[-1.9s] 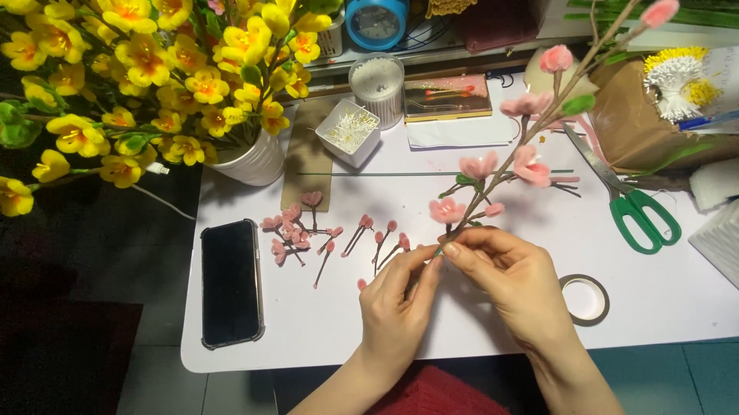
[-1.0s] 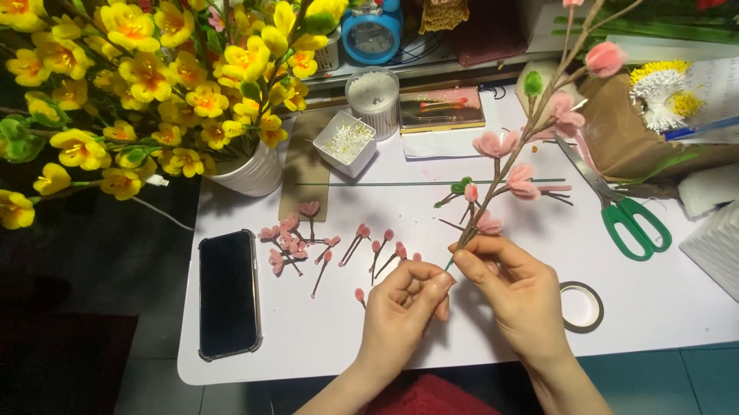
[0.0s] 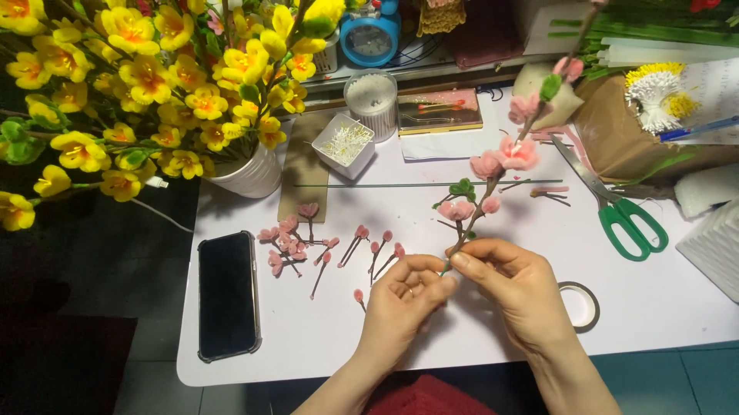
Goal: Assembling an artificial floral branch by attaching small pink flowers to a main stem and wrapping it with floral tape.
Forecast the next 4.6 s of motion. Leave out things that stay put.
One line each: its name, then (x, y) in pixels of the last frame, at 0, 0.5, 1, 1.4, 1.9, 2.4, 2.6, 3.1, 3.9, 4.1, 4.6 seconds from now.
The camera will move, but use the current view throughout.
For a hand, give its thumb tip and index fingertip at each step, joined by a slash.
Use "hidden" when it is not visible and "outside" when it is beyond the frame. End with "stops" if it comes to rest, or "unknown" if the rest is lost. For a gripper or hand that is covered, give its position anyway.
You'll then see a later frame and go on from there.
pink blossom branch: (505, 165) (495, 161) (506, 165) (492, 164) (483, 163) (478, 161) (469, 158) (447, 157) (367, 156) (366, 173) (375, 191)
brown floral tape roll: (575, 307) (575, 307) (575, 307) (575, 307) (575, 307) (575, 307) (575, 307) (575, 307) (596, 273) (608, 279) (606, 288)
left hand: (450, 282)/(445, 270) (441, 278)/(450, 299) (437, 282)/(439, 291) (445, 281)/(434, 278) (435, 282)/(443, 303) (435, 280)/(437, 289) (432, 277)/(440, 289) (415, 277)/(417, 257) (344, 286)/(346, 264) (338, 298)/(340, 275) (348, 309)/(352, 288)
right hand: (458, 262)/(457, 260) (451, 273)/(450, 286) (448, 271)/(442, 275) (447, 267)/(447, 260) (448, 278)/(444, 282) (444, 270)/(438, 269) (441, 268)/(435, 267) (429, 273)/(425, 276) (597, 261)/(603, 263) (620, 255)/(626, 274) (410, 319)/(392, 325)

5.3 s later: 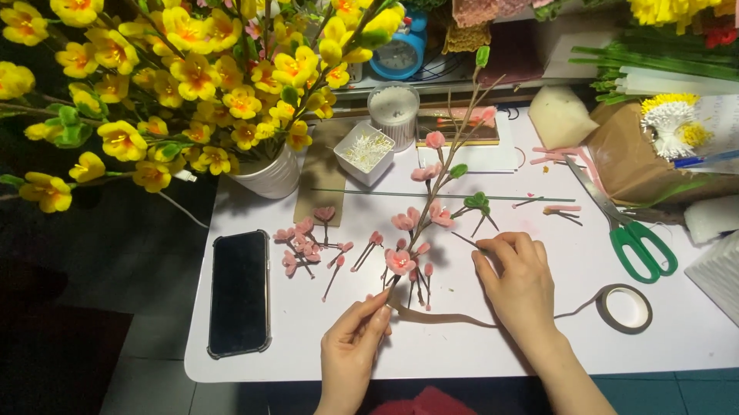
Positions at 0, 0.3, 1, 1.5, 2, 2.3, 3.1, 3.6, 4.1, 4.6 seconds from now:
pink blossom branch: (430, 198) (432, 198) (444, 194) (446, 198) (450, 204) (455, 208) (455, 206) (457, 205) (432, 205) (424, 210)
single green bud on a stem: (466, 241) (459, 246) (469, 258) (449, 272) (458, 270) (450, 269) (440, 271) (440, 272) (463, 229) (457, 233)
left hand: (384, 314)/(390, 294) (388, 312)/(392, 291) (393, 309)/(397, 289) (397, 305)/(403, 285) (407, 311)/(410, 290) (412, 312)/(416, 291) (413, 311)/(416, 291) (416, 309)/(418, 289) (397, 314)/(399, 292) (389, 325)/(393, 304)
right hand: (477, 256)/(479, 246) (471, 259)/(472, 261) (470, 266)/(463, 253) (445, 279)/(436, 267) (452, 275)/(463, 254) (447, 276)/(462, 255) (437, 281)/(453, 265) (436, 283)/(456, 273) (447, 240)/(450, 215) (325, 231)/(324, 243)

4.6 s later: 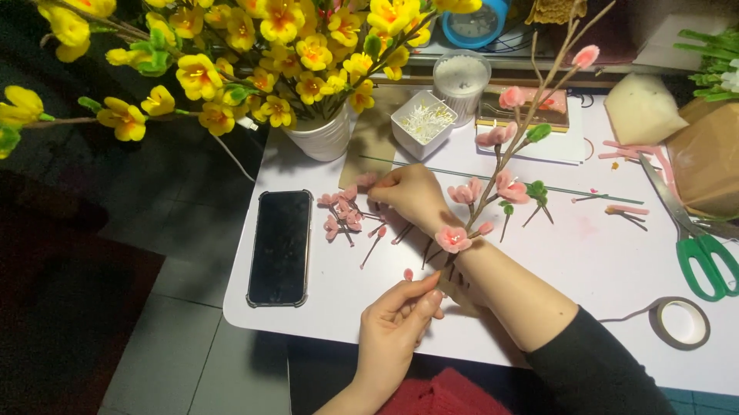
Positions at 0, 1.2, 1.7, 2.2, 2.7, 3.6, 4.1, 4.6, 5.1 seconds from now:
pink blossom branch: (488, 188) (506, 172) (508, 176) (513, 175) (524, 180) (525, 175) (555, 187) (561, 188) (574, 178)
small pink flower on a stem: (367, 182) (484, 241) (484, 241) (489, 245) (494, 248) (496, 244) (518, 252) (511, 252) (507, 231)
left hand: (436, 299)/(440, 279) (464, 283)/(462, 254) (462, 274)/(463, 255) (459, 275)/(458, 277) (470, 275)/(463, 279) (473, 274)/(470, 277) (500, 279)/(488, 250) (523, 271)/(512, 252) (492, 277)/(485, 255)
right hand: (375, 197)/(373, 209) (474, 257)/(472, 254) (468, 270)/(469, 257) (475, 271)/(471, 252) (478, 267)/(472, 253) (484, 273)/(477, 256) (502, 277)/(487, 267) (507, 277)/(493, 258) (509, 262)/(502, 261)

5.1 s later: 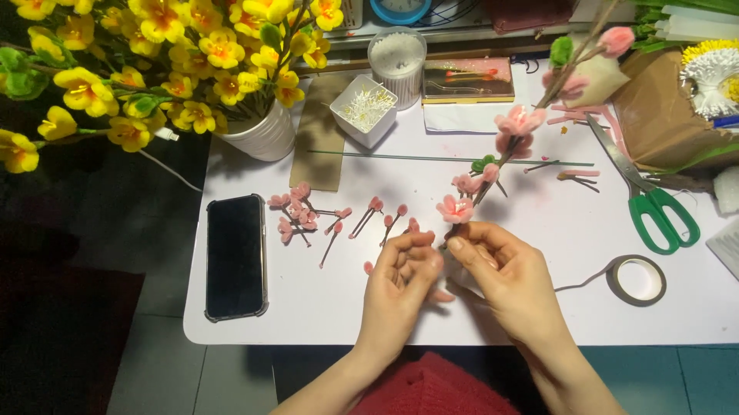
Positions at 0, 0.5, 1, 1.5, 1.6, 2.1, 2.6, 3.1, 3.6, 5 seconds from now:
pink blossom branch: (508, 150) (506, 139) (524, 130) (516, 139) (537, 141) (535, 136) (517, 138) (504, 146) (515, 144) (472, 146)
small pink flower on a stem: (455, 211) (446, 193) (491, 194) (470, 194) (469, 193) (500, 211) (465, 194) (472, 210) (492, 218) (458, 217)
left hand: (437, 262)/(431, 239) (433, 243)/(437, 242) (445, 255)/(440, 257) (456, 264)/(447, 254) (446, 258)/(438, 264) (448, 264)/(438, 273) (454, 270)/(443, 263) (440, 270)/(447, 280) (435, 274)/(445, 292) (422, 270)/(426, 243)
right hand: (454, 244)/(449, 244) (449, 238)/(446, 231) (461, 231)/(465, 220) (463, 237)/(458, 234) (459, 239)/(457, 233) (465, 242)/(458, 237) (461, 245)/(456, 250) (454, 255)/(447, 252) (455, 263)/(448, 267) (435, 260)/(427, 262)

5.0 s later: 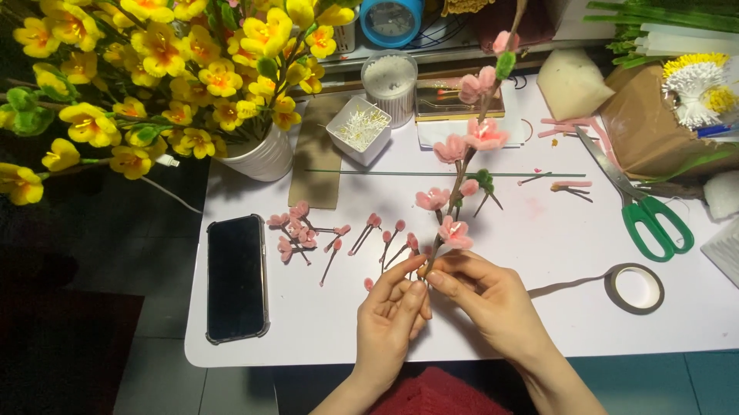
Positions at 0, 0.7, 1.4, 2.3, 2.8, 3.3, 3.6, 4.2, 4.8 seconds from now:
small pink flower on a stem: (454, 234) (453, 233) (470, 206) (454, 212) (465, 209) (461, 205) (454, 198) stops
green leaf sprig: (485, 182) (485, 182) (485, 182) (489, 184) (460, 228) (447, 237) (434, 242) (430, 242) (432, 248)
left hand: (420, 287)/(424, 260) (424, 284)/(425, 257) (420, 284)/(427, 289) (411, 288)/(422, 271) (416, 289)/(426, 274) (413, 285)/(417, 270) (412, 290)/(413, 280) stops
right hand: (433, 277)/(426, 279) (429, 277)/(419, 275) (432, 279)/(428, 277) (491, 191)/(492, 194) (454, 248)/(453, 240) (441, 260)/(442, 253) (430, 265)/(435, 260) (427, 268)/(427, 268) (427, 268)/(426, 268)

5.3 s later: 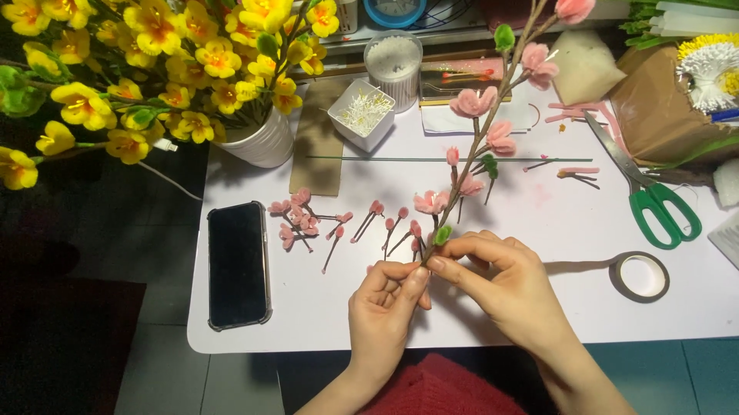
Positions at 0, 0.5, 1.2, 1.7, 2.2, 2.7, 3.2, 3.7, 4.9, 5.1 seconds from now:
pink blossom branch: (477, 144) (503, 153) (517, 153) (527, 151) (504, 142) (471, 146) (500, 144) (511, 133) (495, 138) (508, 133)
small pink flower on a stem: (469, 184) (495, 197) (500, 195) (512, 198) (488, 208) (450, 201) (471, 211) (482, 222) (491, 207) (497, 209)
green leaf sprig: (441, 236) (452, 242) (454, 235) (453, 227) (456, 219) (461, 229) (461, 230) (455, 230) (455, 222) (458, 223)
left hand: (421, 276)/(423, 277) (428, 280)/(431, 282) (425, 271)/(429, 265) (430, 266)/(432, 263) (437, 267)/(441, 272) (432, 272)/(436, 284) (431, 274)/(429, 283) (435, 278)/(430, 289) (443, 275)/(438, 287) (445, 276)/(436, 288)
right hand: (434, 265)/(439, 266) (436, 275)/(447, 276) (438, 257)/(446, 274) (442, 257)/(444, 263) (449, 259)/(452, 261) (447, 265)/(442, 262) (444, 264)/(441, 263) (444, 265)/(437, 271) (457, 261)/(458, 254) (454, 260)/(460, 260)

